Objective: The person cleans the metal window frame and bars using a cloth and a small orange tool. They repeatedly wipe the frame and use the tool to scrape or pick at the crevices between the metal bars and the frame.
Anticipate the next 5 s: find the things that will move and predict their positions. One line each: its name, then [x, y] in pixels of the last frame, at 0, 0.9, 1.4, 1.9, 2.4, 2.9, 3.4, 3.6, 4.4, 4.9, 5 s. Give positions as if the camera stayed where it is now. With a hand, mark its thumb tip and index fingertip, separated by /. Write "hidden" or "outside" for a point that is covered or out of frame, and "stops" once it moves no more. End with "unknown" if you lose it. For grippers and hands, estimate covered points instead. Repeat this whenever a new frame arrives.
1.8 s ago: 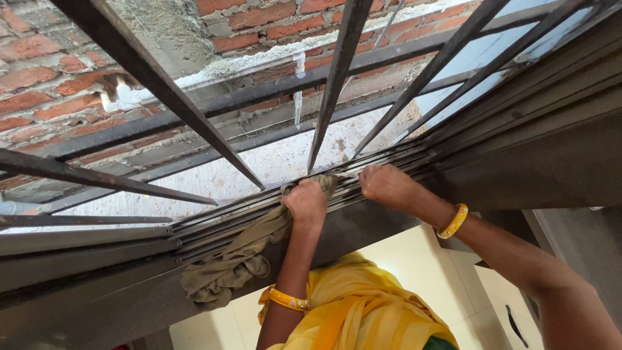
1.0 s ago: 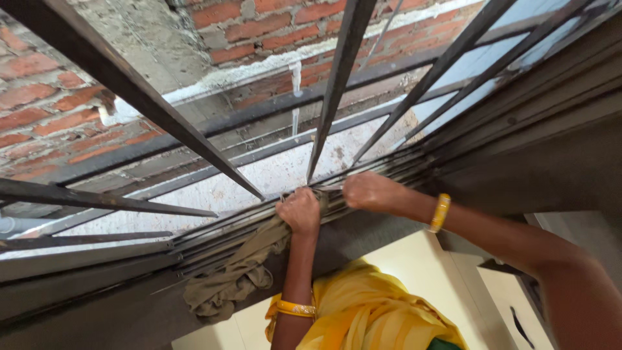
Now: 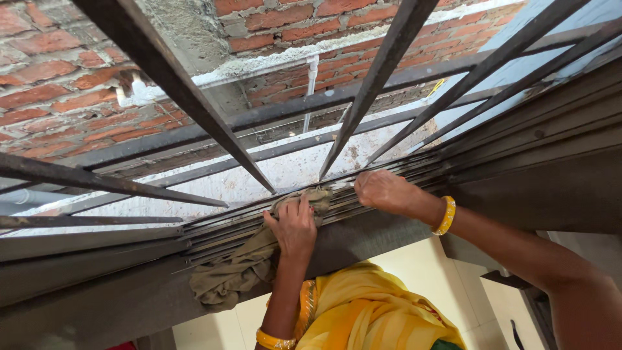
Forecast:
olive-brown cloth: [248, 258] [245, 257] [249, 255] [250, 260] [255, 255] [255, 259] [257, 261] [258, 264] [263, 256] [281, 242] [276, 242]
orange-handled knife: [354, 183] [335, 190] [355, 180] [356, 184] [348, 188] [335, 192] [339, 194] [343, 195] [346, 192] [379, 186] [378, 181]
left hand: [309, 208]/[303, 194] [312, 192]/[305, 198] [324, 194]/[322, 195] [324, 206]/[312, 204] [316, 204]/[307, 199] [315, 210]/[296, 195] [318, 208]/[299, 194] [321, 210]/[303, 197] [333, 206]/[319, 189] [361, 193]/[349, 181] [359, 193]/[348, 182]
right hand: [370, 194]/[370, 189] [355, 207]/[359, 201] [371, 185]/[372, 183] [375, 187]/[376, 185] [372, 198]/[368, 190] [352, 204]/[354, 203] [353, 215]/[359, 212] [359, 214]/[366, 209] [366, 209]/[368, 207] [390, 200]/[392, 197] [389, 196]/[391, 193]

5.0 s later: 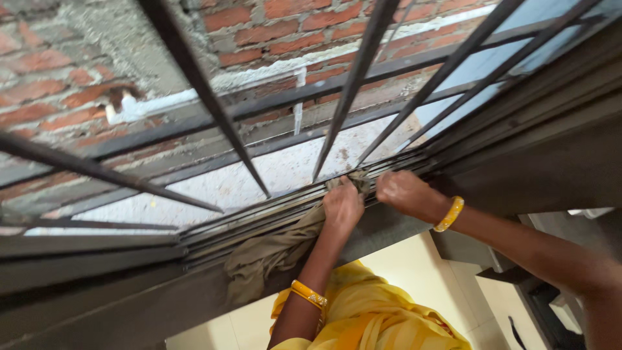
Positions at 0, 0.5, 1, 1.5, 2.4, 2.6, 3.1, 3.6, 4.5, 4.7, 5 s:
olive-brown cloth: [277, 249] [294, 249] [297, 251] [295, 255] [290, 256] [288, 255] [291, 255] [292, 250] [293, 248] [291, 254] [304, 239]
orange-handled knife: [374, 182] [411, 168] [440, 180] [432, 165] [409, 167] [414, 167] [425, 160] [420, 164] [414, 170] [412, 175] [392, 195]
left hand: [357, 195]/[345, 184] [376, 192]/[368, 182] [382, 182]/[372, 187] [370, 176]/[368, 180] [364, 180]/[360, 185] [359, 177]/[356, 182] [373, 181]/[362, 186] [364, 175]/[359, 179] [365, 175]/[360, 178] [360, 178]/[356, 177] [336, 186]/[341, 192]
right hand: [386, 196]/[388, 192] [406, 188]/[409, 187] [432, 202]/[433, 200] [417, 195]/[419, 193] [402, 193]/[406, 190] [405, 188]/[408, 187] [409, 185]/[415, 182] [414, 185]/[417, 182] [405, 190]/[412, 190] [405, 196]/[407, 187] [387, 216]/[388, 212]

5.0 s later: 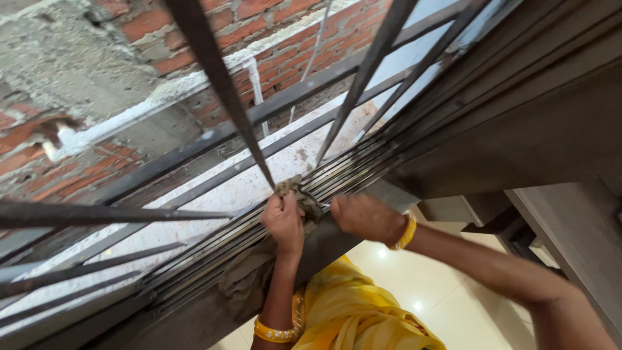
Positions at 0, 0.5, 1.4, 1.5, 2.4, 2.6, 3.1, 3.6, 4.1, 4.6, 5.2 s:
olive-brown cloth: [264, 251] [279, 219] [280, 224] [280, 223] [288, 207] [291, 202] [286, 198] [279, 198] [279, 201] stops
orange-handled knife: [327, 205] [347, 215] [357, 165] [355, 166] [371, 170] stops
left hand: [290, 190]/[296, 195] [258, 199]/[265, 202] [242, 172]/[249, 186] [242, 172]/[250, 184] [245, 154]/[252, 154] [242, 149]/[251, 148] [234, 150]/[246, 146] [231, 144]/[225, 141] [228, 147]/[239, 152] [228, 150]/[228, 144] [212, 155]/[219, 140]
right hand: [346, 212]/[346, 208] [353, 234]/[356, 233] [361, 180]/[366, 183] [357, 181]/[364, 184] [305, 162]/[301, 156] [269, 153]/[259, 143] [233, 117]/[244, 117] [223, 99]/[233, 101] [214, 96]/[221, 103] [217, 92]/[219, 81] [223, 114]/[233, 117]

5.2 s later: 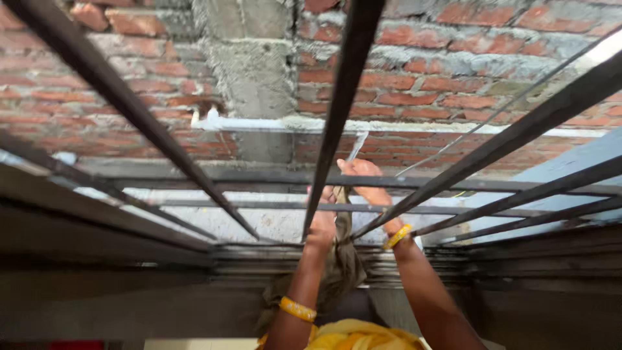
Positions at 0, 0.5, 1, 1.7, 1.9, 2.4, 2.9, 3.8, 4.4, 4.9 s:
olive-brown cloth: [342, 261] [339, 263] [341, 254] [279, 300] [282, 311] [284, 324] [275, 320] [275, 321] [288, 292] [296, 303]
left hand: [313, 188]/[323, 180] [345, 198]/[332, 197] [331, 202]/[330, 190] [252, 286]/[256, 272] [280, 313]/[278, 302] outside/[275, 337] [255, 294]/[260, 298] [218, 300]/[225, 300] [238, 254]/[226, 247] [236, 288]/[230, 273]
right hand: [342, 163]/[345, 169] [348, 165]/[349, 165] [345, 168]/[344, 165] [364, 269]/[362, 257] [311, 284]/[302, 299] [329, 282]/[322, 290] [286, 304]/[285, 291] [303, 297]/[305, 289] [289, 259]/[296, 250] [238, 262]/[235, 258]

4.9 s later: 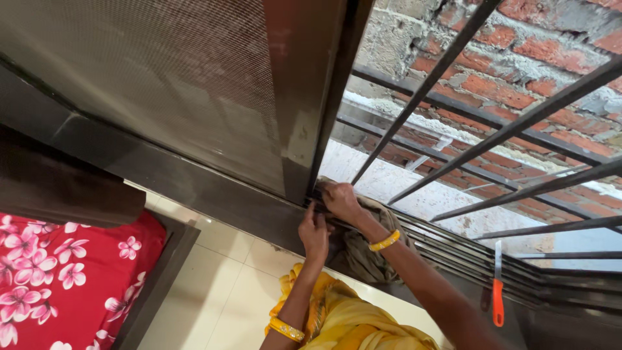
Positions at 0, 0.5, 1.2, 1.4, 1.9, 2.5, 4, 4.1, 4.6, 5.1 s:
olive-brown cloth: [367, 243] [358, 239] [371, 239] [380, 240] [366, 247] [373, 251] [380, 254] [384, 254] [395, 255] [395, 253]
orange-handled knife: [498, 284] [498, 284] [490, 278] [430, 270] [348, 198] [342, 195] [341, 193] [339, 190] stops
left hand: [321, 212]/[317, 199] [311, 202]/[302, 185] [330, 197]/[317, 180] [338, 204]/[332, 186] [334, 223]/[331, 212] [353, 226]/[340, 213] [366, 228]/[354, 232] [373, 234]/[358, 238] [382, 235]/[380, 240] [385, 232]/[380, 236]
right hand: [325, 192]/[323, 188] [370, 215]/[368, 200] [488, 296]/[495, 296] [439, 288]/[437, 274] [361, 219]/[351, 195] [351, 210]/[347, 189] [351, 200]/[345, 187] [351, 199]/[341, 186] [349, 199]/[346, 188] [354, 192]/[337, 181]

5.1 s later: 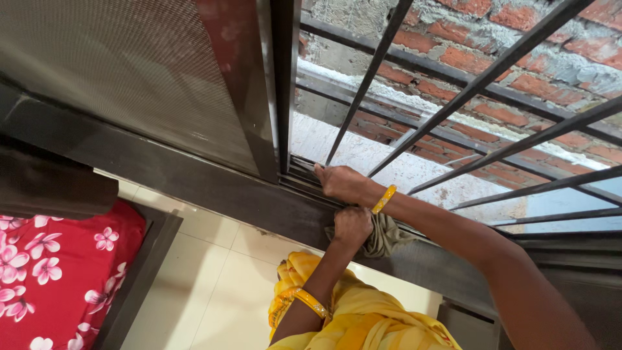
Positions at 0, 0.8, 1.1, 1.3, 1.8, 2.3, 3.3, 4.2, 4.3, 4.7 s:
olive-brown cloth: [377, 230] [376, 229] [376, 231] [374, 232] [376, 231] [377, 234] [375, 232] [373, 220] [375, 220] [369, 220]
orange-handled knife: [315, 169] [330, 175] [318, 171] [314, 171] [322, 173] [321, 173] [312, 170] [347, 175] [355, 178] [332, 171]
left hand: [367, 211]/[363, 215] [365, 213]/[362, 220] [367, 210]/[362, 212] [366, 211]/[359, 210] [364, 211]/[361, 217] [363, 213]/[362, 217] [364, 208]/[353, 210] [361, 196]/[356, 192] [361, 200]/[356, 196] [351, 203]/[350, 197]
right hand: [334, 172]/[316, 162] [350, 194]/[334, 170] [341, 186]/[324, 167] [338, 187]/[321, 166] [337, 186]/[323, 169] [339, 191]/[324, 166] [328, 180]/[318, 165] [362, 185]/[354, 181] [363, 182]/[363, 184] [346, 183]/[336, 170]

